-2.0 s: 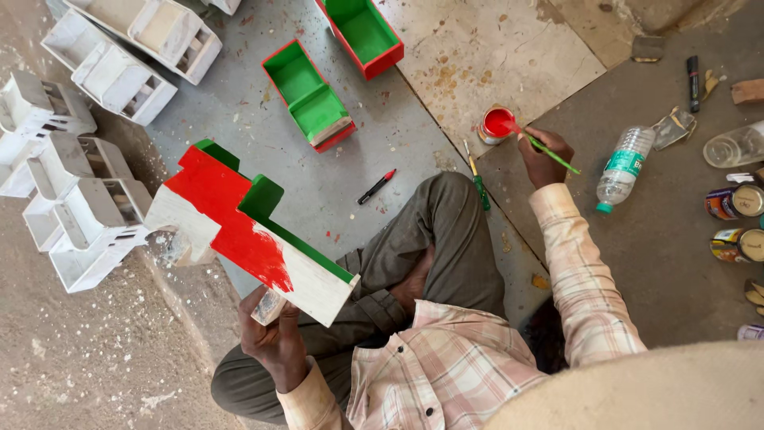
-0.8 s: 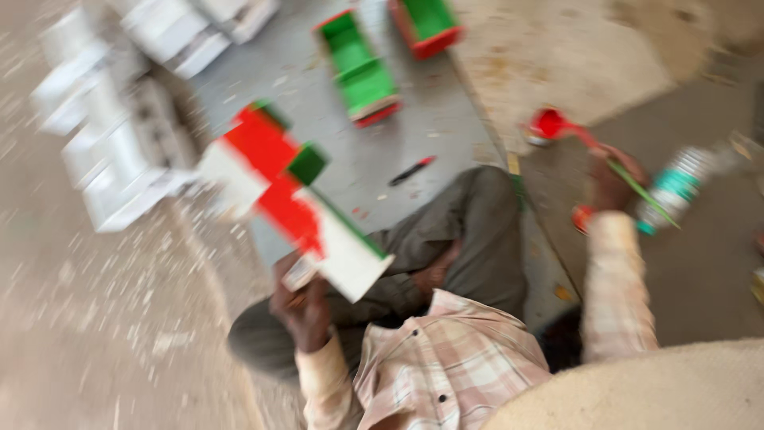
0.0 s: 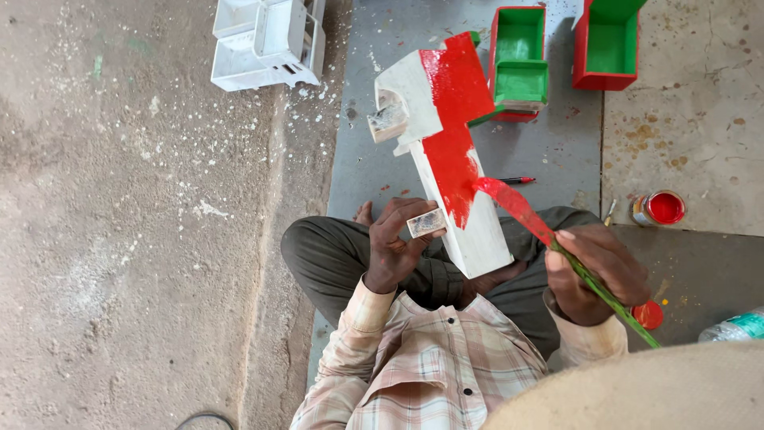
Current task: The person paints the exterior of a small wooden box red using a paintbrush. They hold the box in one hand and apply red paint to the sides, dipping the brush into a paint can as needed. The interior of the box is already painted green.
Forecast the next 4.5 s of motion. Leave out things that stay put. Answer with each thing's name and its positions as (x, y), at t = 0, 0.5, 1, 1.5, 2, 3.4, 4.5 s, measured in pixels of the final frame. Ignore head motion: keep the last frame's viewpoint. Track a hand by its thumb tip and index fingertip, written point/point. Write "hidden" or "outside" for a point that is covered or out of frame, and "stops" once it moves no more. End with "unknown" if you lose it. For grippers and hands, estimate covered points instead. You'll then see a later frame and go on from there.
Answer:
green-handled paintbrush with red tip: (566, 253) (558, 247) (554, 238) (559, 252) (565, 249) (535, 281) (553, 298)
right hand: (555, 253)/(566, 237) (548, 248)/(558, 232) (546, 239)/(555, 222) (553, 246)/(566, 232) (566, 259)/(575, 245) (526, 294)/(531, 271) (559, 304)/(560, 289)

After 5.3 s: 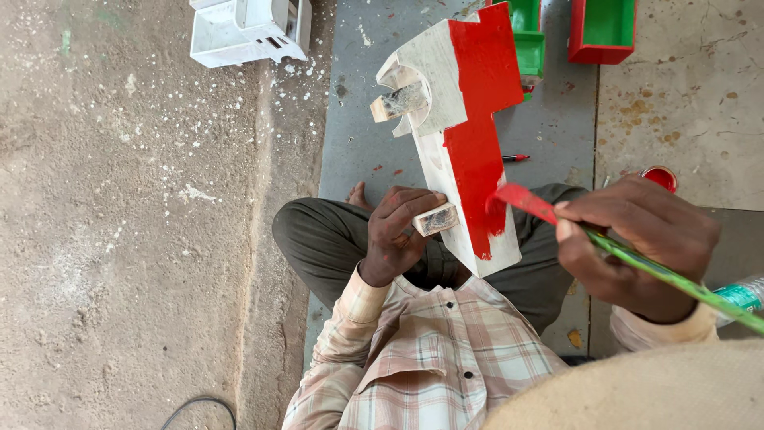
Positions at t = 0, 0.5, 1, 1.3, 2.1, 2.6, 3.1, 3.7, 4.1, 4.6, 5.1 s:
red, white and green wooden truck-shaped box: (467, 134) (464, 132) (472, 141) (471, 140) (467, 137) (470, 142) (470, 144) (470, 142) (470, 144) (462, 138) (443, 145)
green-handled paintbrush with red tip: (609, 245) (586, 280) (610, 202) (591, 251) (590, 262) (596, 214) (594, 215) (598, 243) (607, 244) (662, 240) (734, 238)
right hand: (574, 226)/(577, 215) (587, 283)/(587, 272) (585, 184)/(584, 174) (578, 240)/(580, 230) (576, 256)/(582, 243) (576, 207)/(590, 190) (574, 209)/(579, 191) (582, 239)/(591, 222) (599, 239)/(611, 224) (654, 252)/(674, 221) (729, 203)/(737, 204)

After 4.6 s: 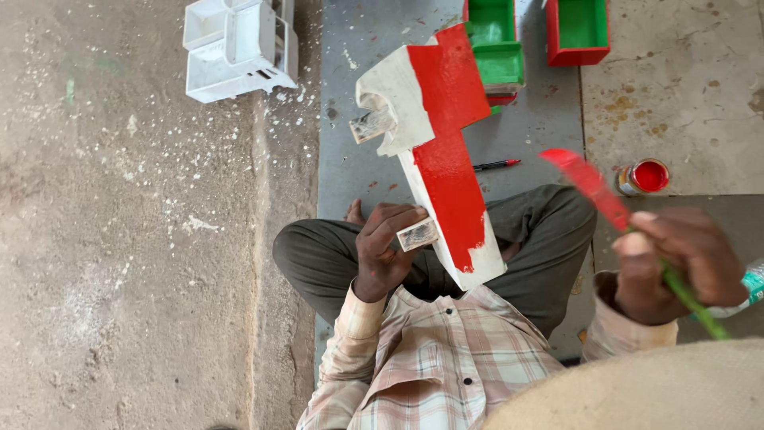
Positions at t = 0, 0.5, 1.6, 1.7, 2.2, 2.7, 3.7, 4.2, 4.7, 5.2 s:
red, white and green wooden truck-shaped box: (441, 149) (425, 157) (419, 149) (418, 151) (440, 141) (433, 123) (432, 114) (436, 110) (431, 112) (429, 111)
green-handled paintbrush with red tip: (641, 236) (726, 228) (681, 215) (682, 220) (722, 227) (590, 276) (558, 273) (549, 282) (541, 291) (543, 304)
left hand: (431, 234)/(421, 211) (424, 236)/(416, 216) (422, 236)/(415, 216) (419, 235)/(414, 216) (430, 227)/(422, 205) (431, 217)/(418, 189) (431, 210)/(416, 182) (434, 208)/(417, 180) stops
right hand: (634, 248)/(652, 217) (717, 193)/(725, 194) (670, 195)/(676, 197) (673, 200)/(678, 201) (720, 222)/(720, 219) (590, 277)/(600, 260) (548, 277)/(559, 264) (545, 281)/(557, 268) (542, 303)/(553, 287) (544, 319)/(555, 302)

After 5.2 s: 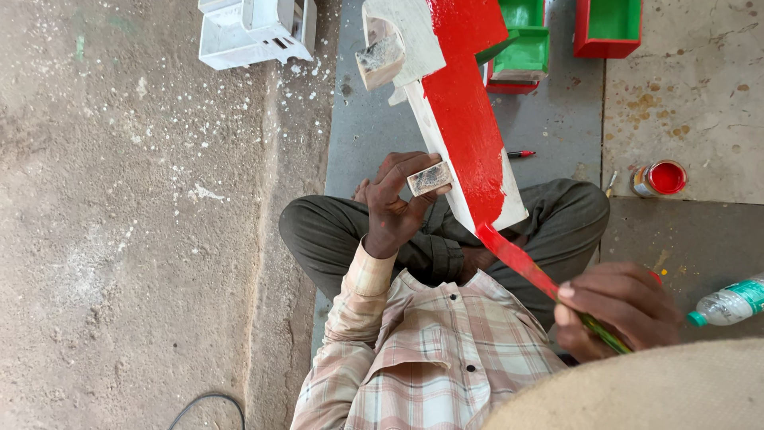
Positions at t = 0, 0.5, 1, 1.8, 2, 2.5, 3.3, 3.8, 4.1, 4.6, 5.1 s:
red, white and green wooden truck-shaped box: (456, 91) (455, 89) (456, 94) (465, 106) (468, 107) (466, 106) (471, 106) (474, 105) (473, 109) stops
green-handled paintbrush with red tip: (561, 295) (581, 288) (592, 288) (633, 254) (637, 240) (622, 292) (581, 286) (568, 287) (610, 259) (602, 265) (611, 271)
left hand: (449, 188)/(434, 158) (448, 188)/(433, 159) (450, 193)/(435, 163) (447, 204)/(438, 176) (449, 207)/(439, 175) stops
right hand: (561, 310)/(574, 294) (577, 303)/(597, 287) (592, 292)/(602, 276) (622, 245)/(620, 237) (627, 223)/(626, 221) (607, 323)/(613, 284) (569, 287)/(578, 271) (566, 297)/(575, 286) (583, 265)/(600, 246) (581, 260)/(595, 244) (587, 271)/(599, 252)

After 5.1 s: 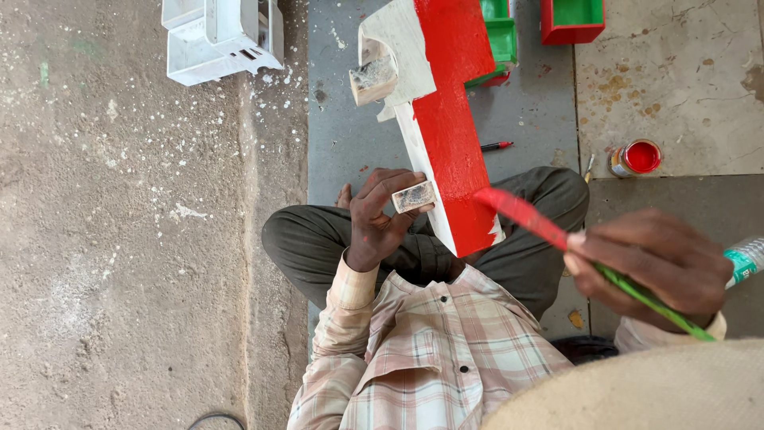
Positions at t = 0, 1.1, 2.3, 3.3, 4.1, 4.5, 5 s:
green-handled paintbrush with red tip: (591, 260) (591, 292) (600, 291) (607, 289) (578, 241) (556, 273) (544, 260)
right hand: (568, 262)/(577, 243) (595, 302)/(601, 288) (592, 296)/(598, 275) (599, 300)/(608, 275) (557, 240)/(566, 230) (546, 276)/(553, 264) (539, 261)/(546, 247)

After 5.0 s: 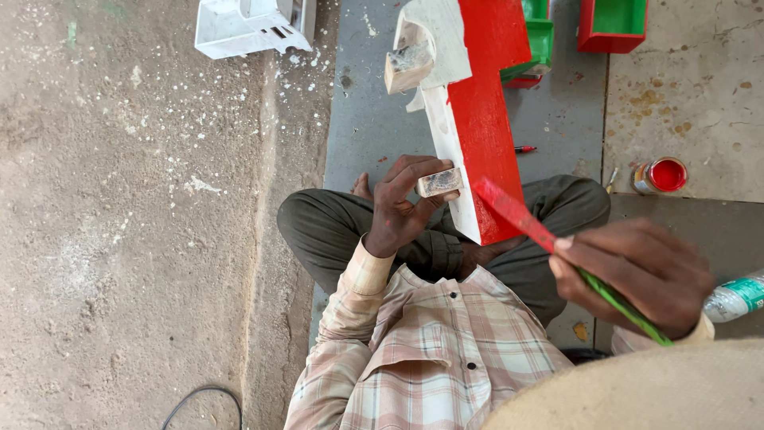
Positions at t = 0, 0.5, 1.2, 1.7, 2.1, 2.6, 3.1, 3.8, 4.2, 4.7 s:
red, white and green wooden truck-shaped box: (473, 96) (476, 95) (478, 101) (482, 108) (475, 102) (442, 106) (437, 130) (426, 148) (396, 151) (389, 153)
green-handled paintbrush with red tip: (569, 259) (605, 260) (604, 228) (595, 232) (572, 281) (669, 244) (669, 229) (715, 239) (697, 228) (698, 234)
left hand: (455, 197)/(445, 166) (458, 197)/(448, 166) (460, 199)/(450, 168) (461, 203)/(451, 172) (458, 198)/(448, 168) (428, 178)/(422, 151) (408, 176)/(401, 149) (386, 192)/(391, 170) (359, 202)/(372, 180) (359, 206)/(367, 188)
right hand: (563, 261)/(573, 246) (599, 273)/(618, 257) (581, 224)/(596, 211) (566, 236)/(583, 214) (565, 292)/(573, 276) (673, 269)/(693, 241) (699, 234)/(668, 220) (711, 209)/(713, 205) (686, 201)/(688, 201) (686, 208)/(684, 208)

